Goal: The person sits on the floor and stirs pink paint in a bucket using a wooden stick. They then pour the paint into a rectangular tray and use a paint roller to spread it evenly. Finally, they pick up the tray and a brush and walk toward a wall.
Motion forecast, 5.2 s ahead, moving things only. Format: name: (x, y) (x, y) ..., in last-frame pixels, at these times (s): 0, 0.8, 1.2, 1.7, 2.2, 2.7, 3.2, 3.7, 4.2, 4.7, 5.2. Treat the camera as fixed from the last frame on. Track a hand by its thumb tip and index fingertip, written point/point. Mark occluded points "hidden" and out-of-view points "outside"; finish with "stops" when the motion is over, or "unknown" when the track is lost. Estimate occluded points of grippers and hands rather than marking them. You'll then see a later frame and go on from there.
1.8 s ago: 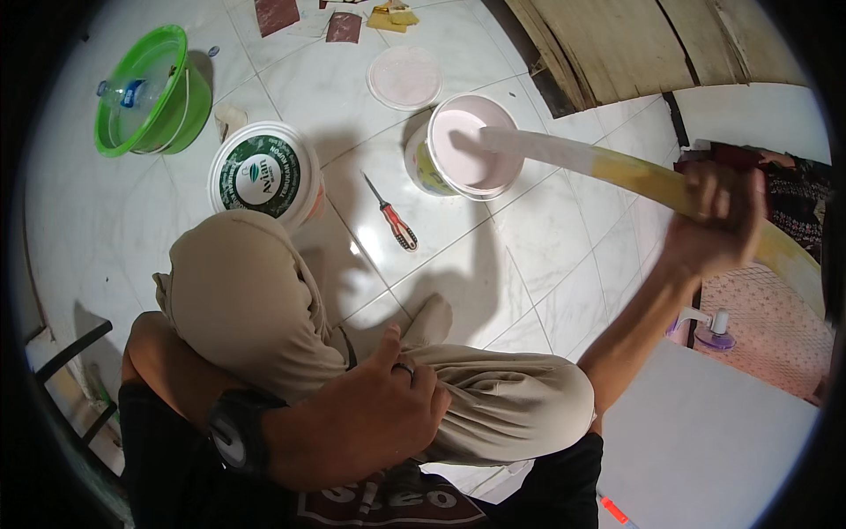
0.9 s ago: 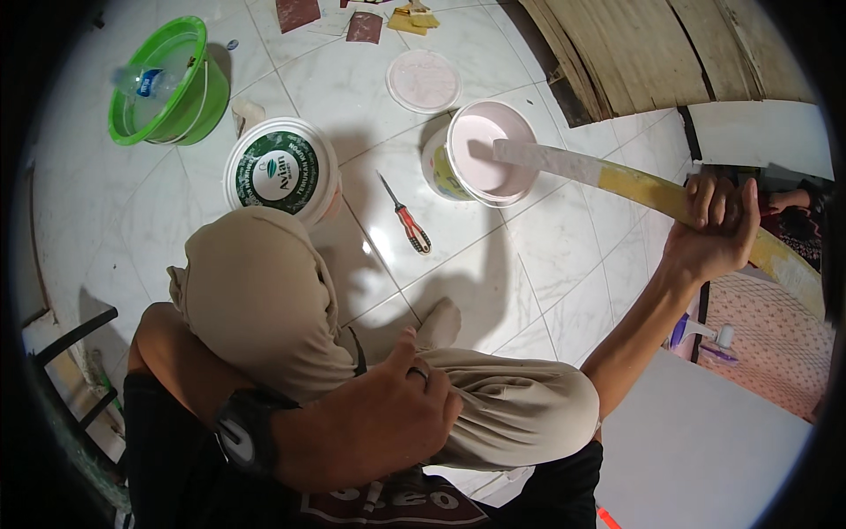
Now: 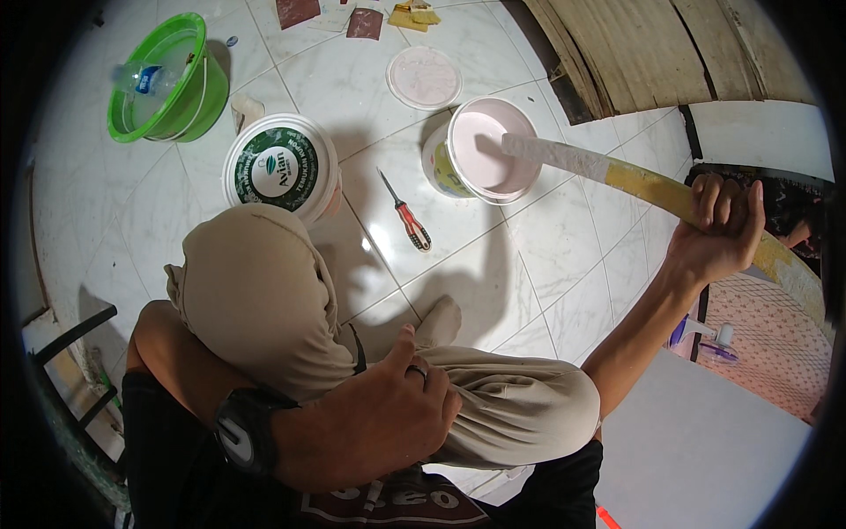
long yellow and white wooden stick: (660, 192) (673, 199) (660, 214) (643, 215) (732, 174) outside (313, 5) (280, 43) (267, 39) (414, 125) (414, 125)
left hand: (421, 418)/(424, 390) (412, 418)/(420, 390) (411, 413)/(417, 388) (409, 407)/(419, 385) (414, 423)/(427, 394) (410, 405)/(422, 366) (401, 410)/(395, 350) (403, 400)/(386, 352) (379, 389)/(374, 340) (375, 424)/(389, 369) (421, 482)/(469, 455)
right hand: (761, 189)/(737, 229) (744, 206)/(731, 214) (704, 226)/(693, 230) (669, 223)/(663, 227) (800, 211)/(783, 214) outside (323, 23)/(336, 8) (293, 52)/(305, 39) (276, 53)/(288, 36) (317, 13)/outside (741, 278)/(740, 279)

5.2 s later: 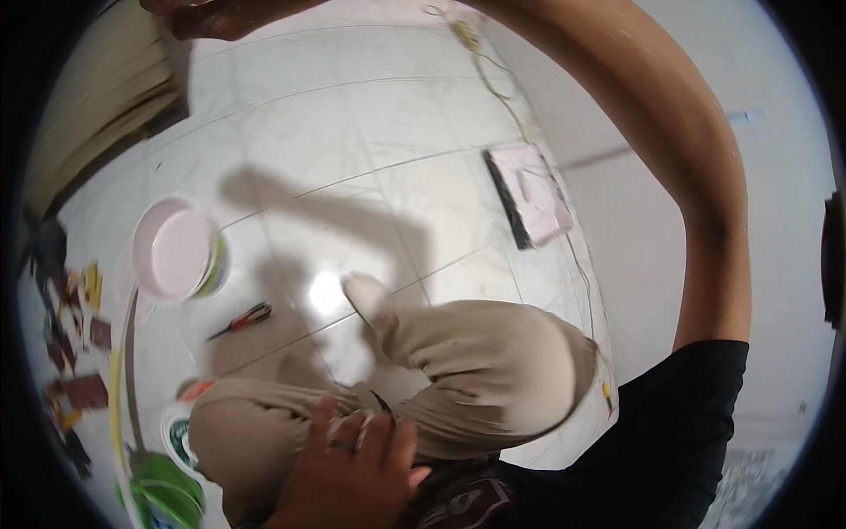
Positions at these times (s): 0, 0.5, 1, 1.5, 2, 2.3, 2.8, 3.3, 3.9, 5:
rectangular paint tray: (529, 194) (529, 194) (529, 194) (529, 194) (529, 194) (530, 203) (471, 215) (363, 212) (359, 206) (345, 202)
paint roller with orange and blue handle: (628, 149) (628, 149) (628, 149) (628, 149) (664, 160) (665, 155) (662, 198) (614, 225) (601, 265) (611, 352)
left hand: (417, 469)/(402, 421) (219, 380)/(210, 332) (99, 334)/(102, 331) (243, 276)/(239, 284) (526, 254)/(513, 253) (532, 251)/(519, 245) (418, 215)/(421, 214) (270, 191)/(267, 184) (290, 210)/(287, 197) (273, 195)/(276, 180)
right hand: (207, 12)/outside (515, 273)/(508, 276) (464, 280)/(461, 283) (623, 195)/(632, 198) (677, 133)/(672, 132) (682, 141)/(674, 140) (694, 185)/(684, 171) (662, 218)/(648, 211) (683, 288)/(660, 282) (691, 377)/(686, 372)

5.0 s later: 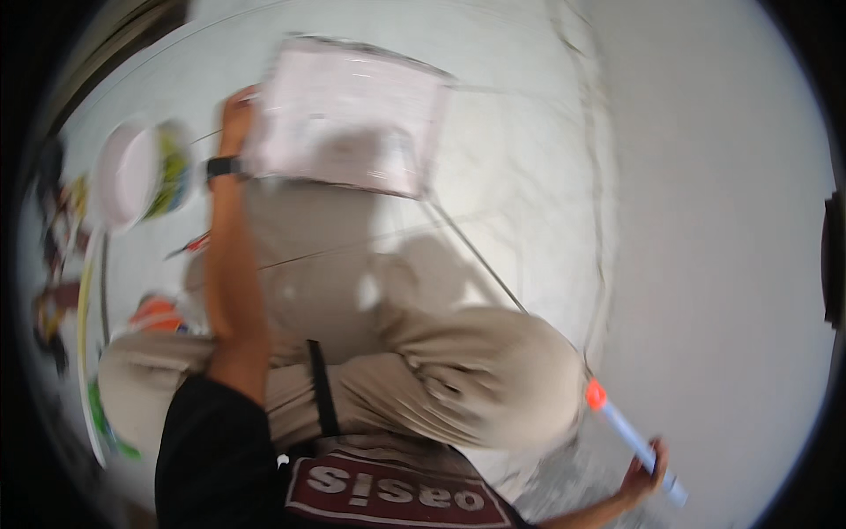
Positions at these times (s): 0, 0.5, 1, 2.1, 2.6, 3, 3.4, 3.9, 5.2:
rectangular paint tray: (348, 116) (356, 116) (356, 116) (356, 116) (346, 120) (340, 131) stops
paint roller with orange and blue handle: (596, 394) (592, 329) (617, 311) (613, 241) (602, 188) (595, 188) (568, 213) (593, 196) (534, 228)
left hand: (262, 103)/(269, 86) (551, 313)/(582, 280) (600, 327)/(599, 297) (234, 88)/(251, 73) (254, 166)/(252, 149) (243, 147)/(249, 128) (250, 147)/(259, 129) stops
right hand: (663, 459)/(663, 448) (713, 436)/(704, 424) (696, 402)/(694, 385) (608, 249)/(601, 223) (605, 198)/(600, 177) (602, 201)/(587, 172) (580, 227)/(557, 180) (594, 204)/(579, 163) (549, 246)/(529, 198)

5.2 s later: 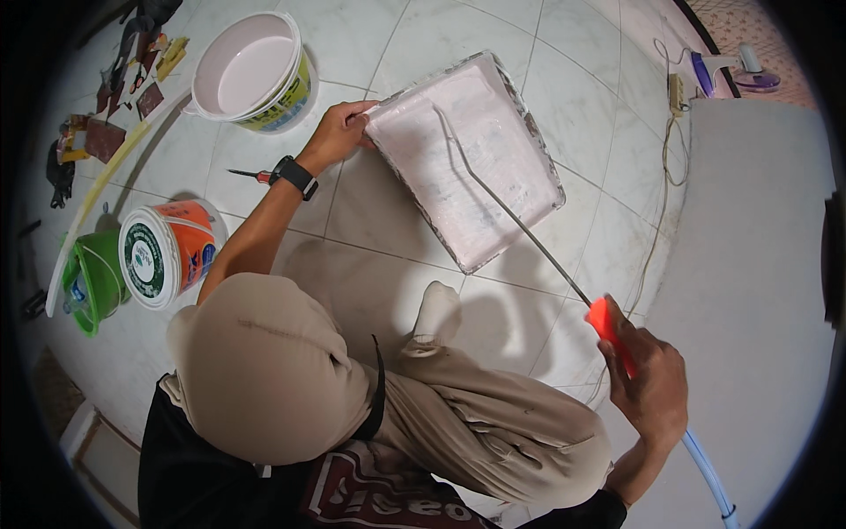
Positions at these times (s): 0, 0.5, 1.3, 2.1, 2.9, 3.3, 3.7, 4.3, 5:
paint roller with orange and blue handle: (611, 331) (642, 322) (643, 363) (630, 366) (642, 409) (630, 395) (650, 438) (648, 434) (652, 408)
right hand: (616, 349)/(620, 307) (643, 332)/(648, 296) (640, 374)/(647, 358) (630, 381)/(639, 348) (642, 427)/(650, 379) (634, 414)/(638, 367) (649, 448)/(658, 403) (649, 444)/(656, 398) (649, 410)/(660, 379)

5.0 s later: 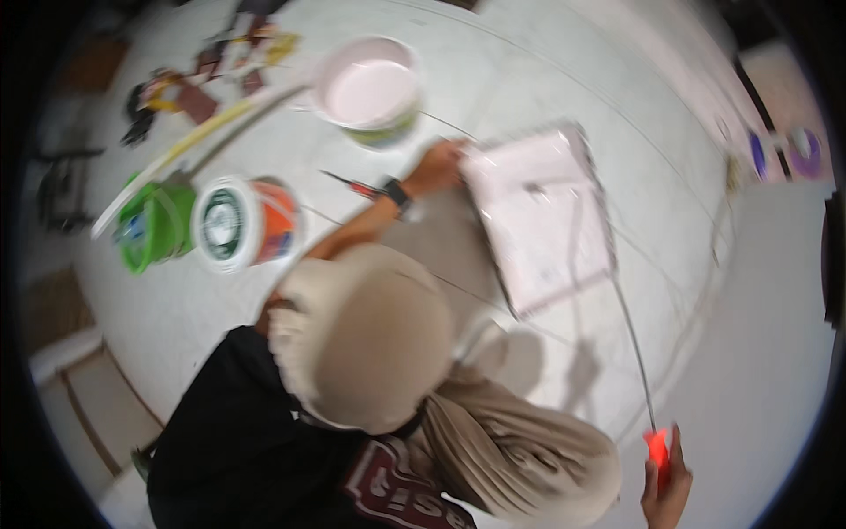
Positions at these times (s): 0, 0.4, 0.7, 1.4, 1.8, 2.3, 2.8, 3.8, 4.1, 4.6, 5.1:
open paint bucket with yellow-green label: (369, 90) (369, 90) (369, 90) (369, 90) (369, 90) (369, 90) (369, 90) (371, 91) (360, 81) (361, 87) (485, 128)
paint roller with orange and blue handle: (658, 458) (701, 328) (634, 107) (519, 67) (508, 72) (501, 79) (496, 79) stops
left hand: (466, 153)/(473, 141) (441, 204)/(440, 188) (426, 280)/(429, 268) (419, 288)/(420, 277) (418, 285)/(419, 276) (417, 285)/(419, 275) (417, 285)/(418, 275) (316, 114)/(327, 103) (317, 117)/(333, 107) (325, 107)/(335, 96) (415, 89)/(447, 91)
right hand: (656, 456)/(671, 430) (690, 335)/(701, 311) (624, 110)/(645, 116) (506, 68)/(521, 64) (499, 73)/(508, 65) (496, 80)/(499, 71) (490, 78)/(493, 60) (393, 111)/(382, 85) (363, 96)/(361, 79) (319, 50)/(345, 63) outside/(532, 32)

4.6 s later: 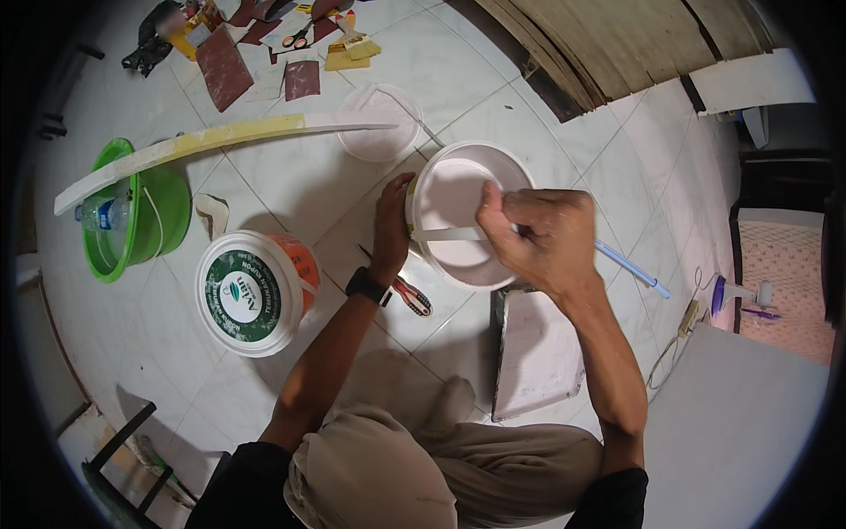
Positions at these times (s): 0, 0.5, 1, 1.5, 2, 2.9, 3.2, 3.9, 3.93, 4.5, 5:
open paint bucket with yellow-green label: (471, 216) (579, 343) (576, 407) (577, 384) (579, 382) (583, 380) (583, 380) (588, 380) (588, 380) (594, 381) (607, 377)
left hand: (404, 194)/(414, 179) (533, 266)/(542, 256) (551, 365)/(564, 372) (541, 356)/(545, 363) (539, 353)/(548, 359) (541, 352)/(552, 358) (543, 352)/(552, 356) (549, 349)/(555, 353) (549, 349)/(555, 353) (554, 352)/(560, 352) (580, 341)/(588, 352)
right hand: (490, 199)/(508, 233) (701, 375)/(681, 424) (635, 389)/(629, 417) (632, 354)/(623, 376) (635, 348)/(631, 380) (644, 338)/(641, 373) (645, 338)/(645, 375) (653, 338)/(646, 371) (653, 338)/(646, 372) (661, 338)/(654, 372) (687, 331)/(675, 363)

